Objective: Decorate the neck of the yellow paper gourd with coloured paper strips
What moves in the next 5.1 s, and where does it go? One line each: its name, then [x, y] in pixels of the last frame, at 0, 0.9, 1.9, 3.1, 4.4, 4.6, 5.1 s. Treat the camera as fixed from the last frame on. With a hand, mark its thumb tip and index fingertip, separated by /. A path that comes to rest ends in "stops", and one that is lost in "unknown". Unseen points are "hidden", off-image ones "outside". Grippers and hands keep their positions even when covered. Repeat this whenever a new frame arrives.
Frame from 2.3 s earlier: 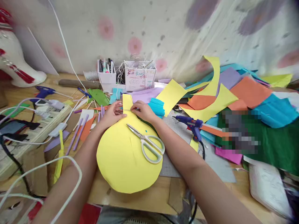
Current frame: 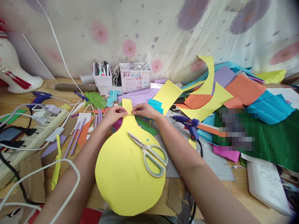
yellow paper gourd: [130, 168] [129, 170] [133, 174] stops
tapered green paper strip: [146, 126] [146, 126] [144, 108] [143, 113] stops
thin pale stick: [129, 115] [127, 115] [127, 110] hidden [116, 111] [113, 107] [105, 106]
left hand: [129, 113]/[127, 113] [128, 115]/[129, 112] [130, 111]/[127, 110] [98, 102]/[99, 99] [119, 109]/[118, 108] [114, 105]/[114, 104] [107, 105]/[106, 103]
right hand: [133, 113]/[132, 114] [132, 117]/[131, 117] [152, 112]/[155, 114] [158, 121]/[155, 119] [139, 121]/[138, 119] [138, 124]/[138, 122] [156, 113]/[156, 112]

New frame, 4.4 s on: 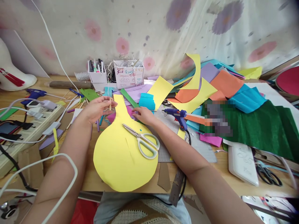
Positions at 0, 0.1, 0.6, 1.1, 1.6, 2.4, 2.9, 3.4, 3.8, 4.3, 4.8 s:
rectangular green paper strip: [143, 122] [143, 122] [143, 122] [143, 122] [143, 122] [143, 122] [146, 114] [139, 105] [135, 111] [150, 137] [155, 131]
small purple paper piece: hidden [141, 120] [141, 120] [149, 112] [150, 108] [135, 99] stops
thin pale stick: [110, 104] [107, 100] [100, 99] hidden hidden hidden hidden hidden hidden hidden hidden
left hand: [113, 102]/[112, 101] [108, 99]/[109, 97] [102, 98]/[101, 96] [105, 113]/[99, 113] [101, 119]/[94, 120] [119, 108]/[115, 110] [124, 127]/[121, 125] [121, 104]/[121, 108] [127, 99]/[127, 101] [144, 120]/[141, 106] [147, 122]/[143, 105]
right hand: [133, 115]/[132, 113] [132, 118]/[132, 116] [149, 107]/[148, 106] [155, 114]/[154, 107] [155, 112]/[155, 104] [144, 118]/[143, 117] [157, 109]/[156, 107] [148, 109]/[153, 105] [147, 111]/[150, 109] [141, 118]/[142, 115] [143, 117]/[144, 117]

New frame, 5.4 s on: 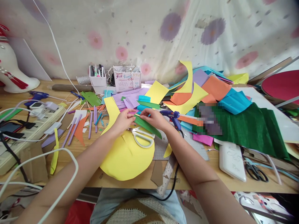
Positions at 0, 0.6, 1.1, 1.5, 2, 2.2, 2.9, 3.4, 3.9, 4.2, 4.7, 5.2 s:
white-handled scissors: [138, 134] [138, 134] [138, 134] [138, 134] [138, 134] [138, 134] [138, 134] [138, 134] [138, 134] [138, 134] [141, 129] [145, 116]
rectangular green paper strip: [148, 126] [149, 127] [152, 126] [151, 124] [151, 123] [151, 124] [149, 123] [150, 124] [150, 123] [143, 115] [129, 105] [130, 117]
thin pale stick: [137, 115] [143, 112] [141, 114] [139, 113] [141, 116] [141, 116] [139, 117] [138, 117] hidden hidden hidden hidden
left hand: [138, 118]/[137, 112] [143, 114]/[139, 113] [142, 116]/[140, 112] [141, 118]/[140, 114] [142, 116]/[140, 111] [143, 116]/[140, 112] [142, 111]/[138, 112] [143, 112]/[137, 113] [142, 108]/[139, 113] [138, 104]/[136, 105] [129, 106]/[127, 109] [132, 114]/[130, 118]
right hand: [140, 116]/[141, 117] [142, 116]/[147, 115] [142, 115]/[146, 113] [140, 117]/[143, 113] [142, 117]/[145, 116] [142, 118]/[145, 116] [139, 118]/[145, 117] [138, 119]/[145, 117] [139, 115]/[144, 115] [141, 112]/[146, 112] [148, 133]/[150, 131] [139, 122]/[144, 114]

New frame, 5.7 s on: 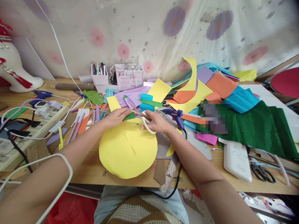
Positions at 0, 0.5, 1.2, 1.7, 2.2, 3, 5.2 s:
white-handled scissors: [146, 120] [144, 115] [153, 124] stops
rectangular green paper strip: [130, 116] [131, 116] [124, 116] [130, 123] [133, 125] [134, 124] [136, 131]
thin pale stick: hidden hidden hidden [141, 115] [143, 115] [148, 106] [118, 106]
left hand: [131, 112]/[131, 117] [133, 111]/[128, 116] [139, 112]/[140, 109] [143, 119]/[142, 117] [142, 120]/[140, 121] [144, 103]/[144, 110] [113, 105]/[113, 108]
right hand: [139, 128]/[146, 120] [141, 119]/[147, 119] [146, 113]/[145, 109] [142, 118]/[143, 116] [145, 112]/[145, 110] [145, 109]/[147, 110] [127, 105]/[126, 107]

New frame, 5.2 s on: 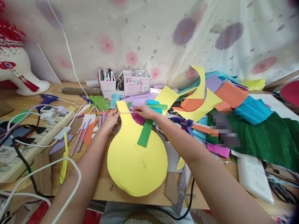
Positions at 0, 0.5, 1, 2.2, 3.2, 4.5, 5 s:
yellow paper gourd: [136, 154] [135, 168] [136, 171] stops
thin pale stick: [126, 113] [130, 114] [120, 109] [129, 117] [125, 110] stops

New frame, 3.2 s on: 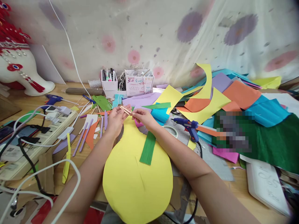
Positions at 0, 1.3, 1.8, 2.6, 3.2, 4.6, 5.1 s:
thin pale stick: [126, 111] [126, 112] [126, 112] [128, 119] [129, 120] [119, 115] [132, 124]
left hand: [125, 107]/[123, 109] [126, 107]/[123, 110] [126, 108]/[124, 110] [123, 115]/[122, 119] [124, 115]/[121, 120] [121, 114]/[123, 117] [134, 125]/[133, 122]
right hand: [131, 114]/[132, 115] [130, 115]/[131, 116] [132, 115]/[131, 117] [135, 119]/[134, 120] [135, 119]/[134, 120] [180, 137]/[182, 140] [151, 128]/[153, 122]

